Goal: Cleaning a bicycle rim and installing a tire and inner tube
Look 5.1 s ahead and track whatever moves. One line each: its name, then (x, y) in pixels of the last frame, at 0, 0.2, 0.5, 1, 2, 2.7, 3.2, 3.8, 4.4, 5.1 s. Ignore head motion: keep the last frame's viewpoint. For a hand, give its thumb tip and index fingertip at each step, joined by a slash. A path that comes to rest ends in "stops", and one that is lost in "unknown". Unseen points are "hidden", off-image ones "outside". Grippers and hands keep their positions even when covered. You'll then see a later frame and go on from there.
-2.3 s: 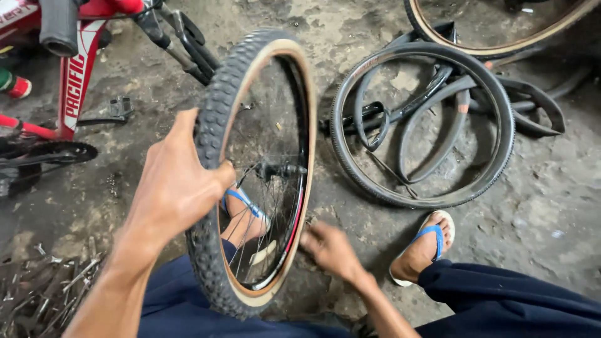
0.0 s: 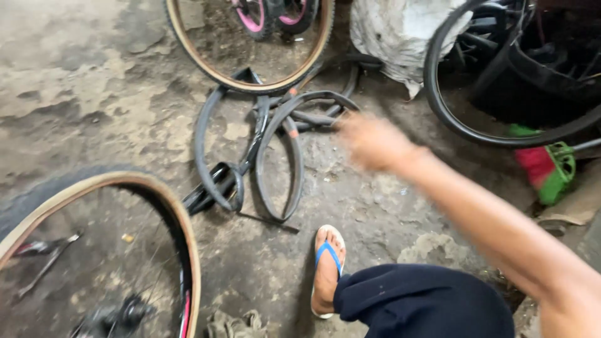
right hand: (355, 146)/(352, 127) (261, 221)/(219, 198) (104, 300)/outside (8, 277)/outside (51, 259)/(50, 260) (106, 266)/(88, 256) (92, 282)/(71, 270) (110, 279)/(63, 251) (106, 275)/(98, 258) (142, 274)/(127, 260)

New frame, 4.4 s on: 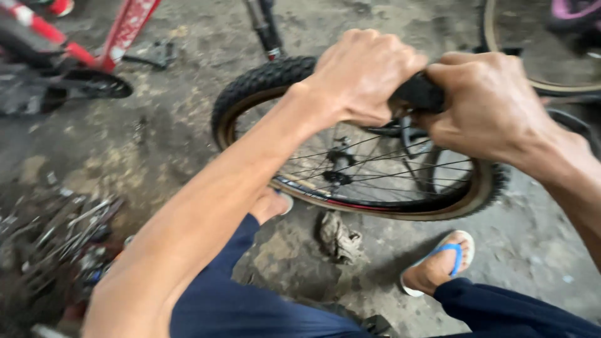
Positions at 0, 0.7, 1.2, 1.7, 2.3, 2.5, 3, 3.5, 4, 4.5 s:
bicycle wheel with knobby tan-wall tire and red rim decal: (347, 150) (348, 150) (341, 148) (363, 149) (341, 148) (342, 150) (339, 145) (359, 116) (369, 162) (348, 177)
left hand: (379, 87)/(395, 76) (392, 108)/(416, 89) (391, 101)/(390, 89) (401, 92)/(404, 90) (387, 113)/(394, 85) (394, 104)/(388, 99) (374, 115)/(378, 90) (358, 154)/(374, 130) (408, 257)/(414, 221) (379, 261)/(395, 235)
right hand: (435, 112)/(442, 96) (452, 134)/(455, 116) (442, 134)/(463, 109) (467, 111)/(463, 111) (444, 131)/(442, 114) (446, 126)/(436, 115) (446, 145)/(471, 107) (472, 104)/(503, 60) (471, 136)/(487, 132) (452, 211)/(451, 194)

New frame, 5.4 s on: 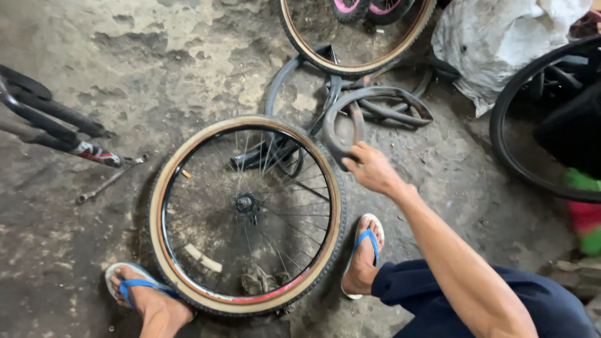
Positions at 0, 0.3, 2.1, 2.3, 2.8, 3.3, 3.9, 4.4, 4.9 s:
bicycle wheel with knobby tan-wall tire and red rim decal: (246, 213) (246, 213) (246, 213) (246, 213) (246, 213) (248, 198) (247, 202) (251, 202) (245, 203)
gray inner tube with orange patch: (368, 117) (368, 124) hidden (200, 115) (243, 210) (235, 189) (230, 182) (239, 181) (226, 185)
left hand: (143, 264)/(133, 254) (115, 257)/(130, 253) unknown
right hand: (347, 162)/(351, 162) (354, 149)/(349, 145) unknown

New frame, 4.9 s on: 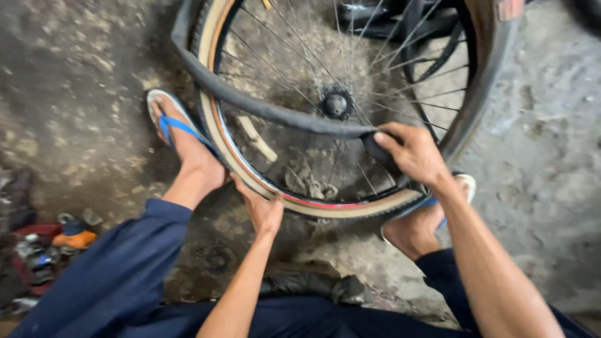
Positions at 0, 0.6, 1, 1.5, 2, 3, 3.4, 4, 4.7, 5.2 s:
bicycle wheel with knobby tan-wall tire and red rim decal: (338, 94) (331, 98) (327, 100) (322, 101) (317, 103) (338, 101) (344, 89) (337, 78) (328, 86) (327, 106)
gray inner tube with orange patch: (346, 66) (442, 28) (459, 20) (483, 14) (485, 11) (499, 21) (481, 14) (347, 87) (284, 150) outside
left hand: (279, 194)/(233, 174) (259, 180)/(214, 145) (271, 191)/(238, 177) (250, 164)/(211, 158) (235, 165)/(214, 153) (273, 179)/(237, 168) (273, 176)/(231, 166) (303, 194)/(298, 193) (317, 197)/(314, 196) (309, 196)/(313, 201)
right hand: (381, 141)/(377, 135) outside outside outside outside (522, 60)/(518, 53) (451, 181)/(439, 175) (327, 210)/(324, 208) (310, 222)/(306, 222) outside

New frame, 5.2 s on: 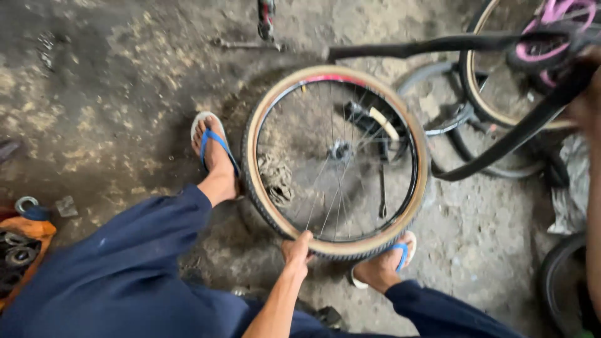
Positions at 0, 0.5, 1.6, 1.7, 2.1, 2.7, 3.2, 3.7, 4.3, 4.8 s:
bicycle wheel with knobby tan-wall tire and red rim decal: (336, 161) (338, 164) (361, 166) (358, 166) (368, 166) (373, 168) (371, 168) (369, 166) (366, 169) (365, 170)
gray inner tube with orange patch: (470, 84) (476, 52) (357, 138) (370, 122) (389, 167) (389, 166) (388, 167) (385, 164) stops
left hand: (308, 232)/(308, 239) (310, 239)/(308, 241) (356, 249)/(357, 245) (355, 249)/(355, 246) (371, 254)/(370, 259) (372, 258)/(372, 249) (369, 260)/(367, 241) (369, 262)/(366, 244) (368, 265)/(368, 249) (365, 266)/(365, 251)
right hand: (517, 121)/(516, 120) (392, 246)/(394, 248) (406, 249)/(409, 221) (489, 190)/(481, 176) (392, 290)/(382, 274) (403, 276)/(393, 263) (408, 279)/(397, 262) (403, 277)/(395, 263) (396, 277)/(390, 259) (399, 278)/(392, 265)

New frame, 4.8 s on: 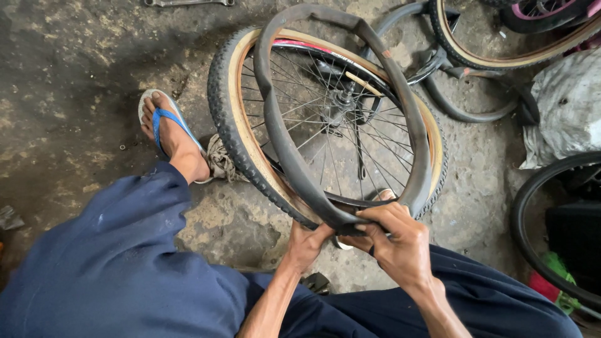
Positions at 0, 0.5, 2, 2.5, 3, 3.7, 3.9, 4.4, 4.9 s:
bicycle wheel with knobby tan-wall tire and red rim decal: (328, 125) (329, 123) (327, 128) (330, 124) (325, 114) (321, 114) (321, 111) (337, 118) (365, 100)
gray inner tube with orange patch: (342, 117) (343, 113) (340, 114) (344, 112) (343, 104) (341, 113) (347, 113) (359, 106) (383, 82)
left hand: (337, 223)/(336, 208) (338, 225)/(337, 214) (332, 234)/(337, 221) (334, 233)/(339, 221) (336, 233)/(340, 226) (334, 235)/(342, 223) (340, 231)/(345, 222) (347, 223)/(354, 216) (396, 178)/(393, 171)
right hand: (368, 228)/(361, 216) (361, 226)/(357, 215) (365, 223)/(362, 214) (367, 224)/(359, 210) (371, 225)/(365, 212) (361, 228)/(360, 221) (370, 226)/(369, 217) (366, 226)/(383, 199) (422, 170)/(429, 166)

